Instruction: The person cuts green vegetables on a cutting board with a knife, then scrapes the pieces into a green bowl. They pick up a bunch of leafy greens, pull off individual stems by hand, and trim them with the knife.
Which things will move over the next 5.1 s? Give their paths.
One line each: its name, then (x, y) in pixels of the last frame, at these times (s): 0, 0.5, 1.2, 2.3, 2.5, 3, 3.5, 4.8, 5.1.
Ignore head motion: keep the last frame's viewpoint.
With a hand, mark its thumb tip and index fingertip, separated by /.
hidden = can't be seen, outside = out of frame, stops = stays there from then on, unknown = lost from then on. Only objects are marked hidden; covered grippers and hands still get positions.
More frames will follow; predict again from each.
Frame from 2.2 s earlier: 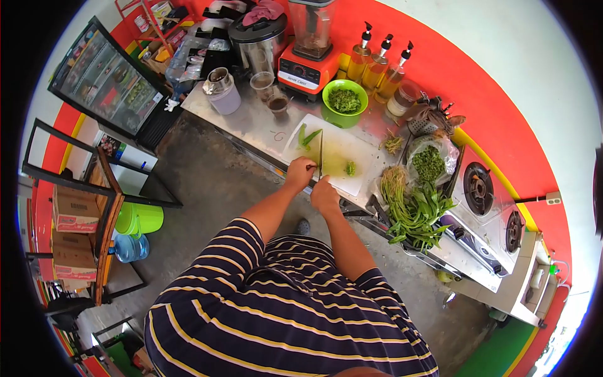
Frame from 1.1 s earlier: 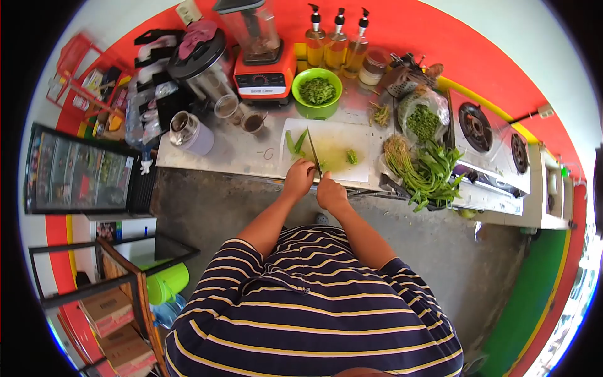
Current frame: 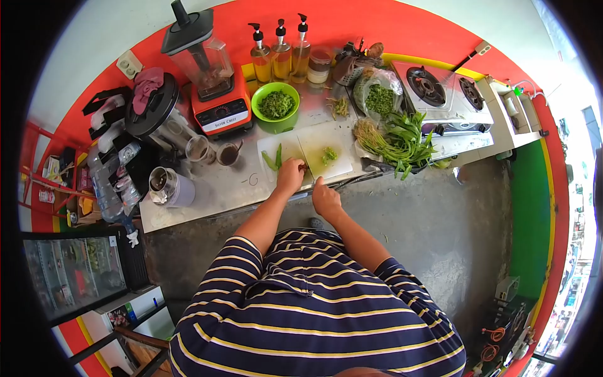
kitchen knife: (308, 163) (304, 161) (304, 165) (296, 160) (299, 164) (307, 168) (322, 158) (317, 160) (314, 159)
short green vegetable piece: (305, 168) (305, 169) (304, 170) (285, 165) hidden hidden hidden hidden hidden
green vegetable pod: (270, 163) (270, 163) (270, 163) (270, 163) (271, 162) (277, 166) (289, 159) (305, 170) (308, 169)
left hand: (304, 167)/(304, 164) (301, 167)/(303, 165) (301, 169)/(301, 166) (287, 162)/(286, 155) (276, 160)/(272, 154) (279, 165)/(276, 162) (284, 154)/(283, 153) (310, 168)/(310, 166) (310, 169)/(310, 167)
right hand: (318, 189)/(322, 183) (314, 190)/(317, 182) (312, 190)/(316, 184) (307, 188)/(312, 181) (311, 193)/(314, 182) (320, 193)/(324, 188) (331, 184)/(336, 177) (324, 181)/(333, 182) (320, 181)/(328, 180)

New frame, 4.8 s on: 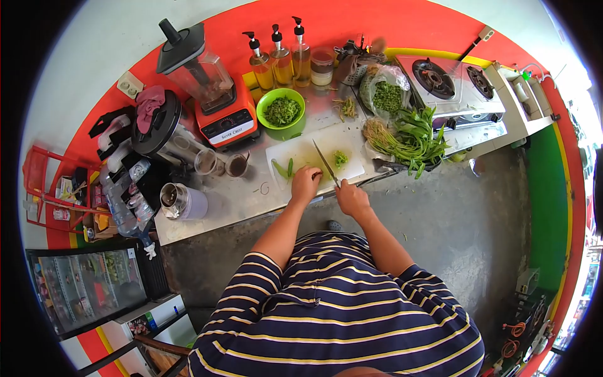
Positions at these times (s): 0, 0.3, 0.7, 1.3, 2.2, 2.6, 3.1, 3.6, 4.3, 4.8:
right hand: (336, 186)/(344, 186) (331, 186)/(340, 185) (331, 193)/(337, 190) (325, 201)/(329, 198) (321, 203)/(327, 197) (324, 200)/(330, 195) (335, 191)/(343, 189) (332, 187)/(339, 185) (332, 187)/(336, 182) (332, 186)/(335, 180)

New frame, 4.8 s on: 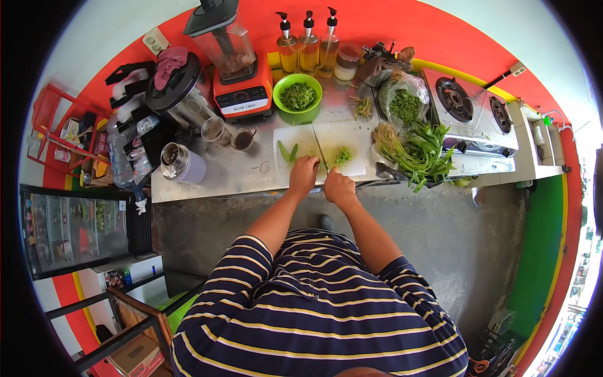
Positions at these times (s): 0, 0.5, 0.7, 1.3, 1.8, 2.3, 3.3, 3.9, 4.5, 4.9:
kitchen knife: (321, 154) (321, 158) (319, 154) (319, 160) (319, 166) (320, 167) (314, 161) stops
left hand: (316, 164)/(318, 161) (315, 167)/(317, 164) (312, 166)/(316, 164) (312, 167)/(313, 166) (308, 176)/(312, 167) (308, 181)/(311, 169) (308, 187)/(307, 170) (309, 189)/(308, 169) (315, 167)/(312, 158) (312, 170)/(313, 168)
right hand: (331, 180)/(335, 175) (328, 186)/(334, 181) (327, 184)/(332, 179) (326, 189)/(332, 181) (325, 199)/(332, 189) (329, 199)/(334, 190) (324, 190)/(329, 181) (329, 188)/(334, 178) stops

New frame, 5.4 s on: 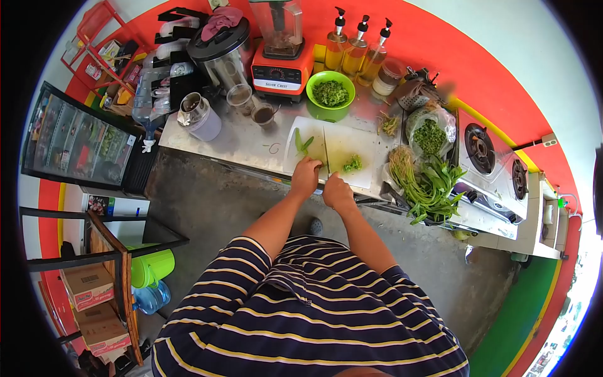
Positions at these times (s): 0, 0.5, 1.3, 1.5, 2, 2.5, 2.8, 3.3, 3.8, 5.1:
kitchen knife: (327, 155) (325, 156) (324, 158) (324, 156) (324, 158) (320, 159) (320, 159) (319, 157) (319, 157) (337, 167)
green vegetable pod: (307, 143) (307, 143) (307, 143) (307, 143) (307, 143) (307, 143) (307, 143) (307, 143) (307, 143) (321, 136)
left hand: (316, 165)/(321, 161) (316, 168)/(320, 165) (319, 169)/(318, 166) (319, 169)/(318, 167) (317, 169)/(318, 166) (318, 169)/(317, 167) (317, 170)/(317, 168) (317, 169)/(315, 167) (316, 169)/(315, 166) (325, 142)/(325, 140)
right hand: (329, 184)/(336, 179) (326, 186)/(334, 179) (325, 192)/(334, 185) (326, 187)/(334, 178) (327, 189)/(334, 179) (324, 191)/(332, 184) (324, 190)/(331, 181) (324, 190)/(331, 181) (321, 190)/(330, 182) (339, 199)/(345, 193)

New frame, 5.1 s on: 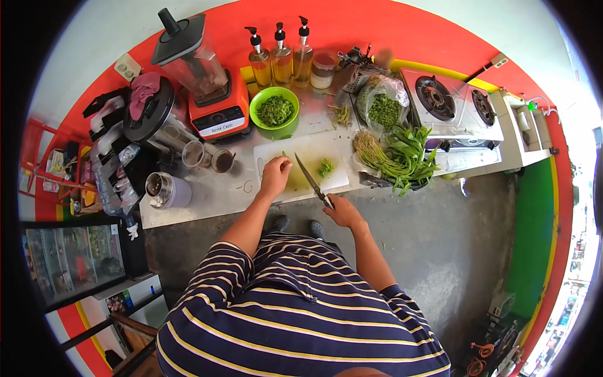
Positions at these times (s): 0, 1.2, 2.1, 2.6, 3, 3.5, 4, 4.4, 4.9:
green vegetable pod: (285, 157) (293, 169) (300, 174) stops
left hand: (290, 162)/(289, 160) (297, 169)/(299, 165) (304, 174)/(307, 170) (304, 175)/(306, 172) (304, 175)/(305, 171) (303, 174)/(303, 171) (301, 174)/(301, 171) stops
right hand: (326, 207)/(329, 198) (310, 201)/(319, 200) (306, 203)/(315, 202) (306, 204)/(314, 204) (308, 204)/(313, 202) (309, 199)/(315, 197) stops

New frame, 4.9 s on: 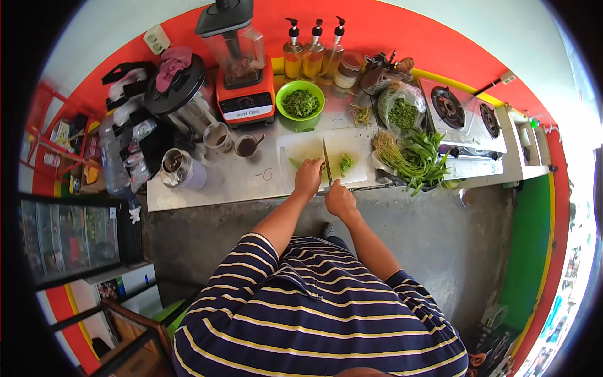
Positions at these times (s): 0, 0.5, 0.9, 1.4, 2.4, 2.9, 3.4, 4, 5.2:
kitchen knife: (327, 162) (326, 163) (328, 166) (325, 164) (347, 162) (340, 163) (338, 158) stops
green vegetable pod: (323, 165) (323, 168) (322, 171) (320, 171) (339, 166) (337, 167) stops
left hand: (320, 166)/(323, 163) (319, 171)/(321, 166) (318, 170)/(320, 168) (319, 169)/(317, 167) (336, 164)/(336, 163) (337, 165)/(339, 161) (336, 164)/(335, 158) (331, 165)/(333, 161) (330, 168)/(332, 165)
right hand: (330, 191)/(337, 187) (336, 191)/(340, 181) (338, 193)/(343, 182) (336, 193)/(340, 185) (350, 193)/(355, 187) (343, 195)/(348, 189) (339, 191)/(345, 185) stops

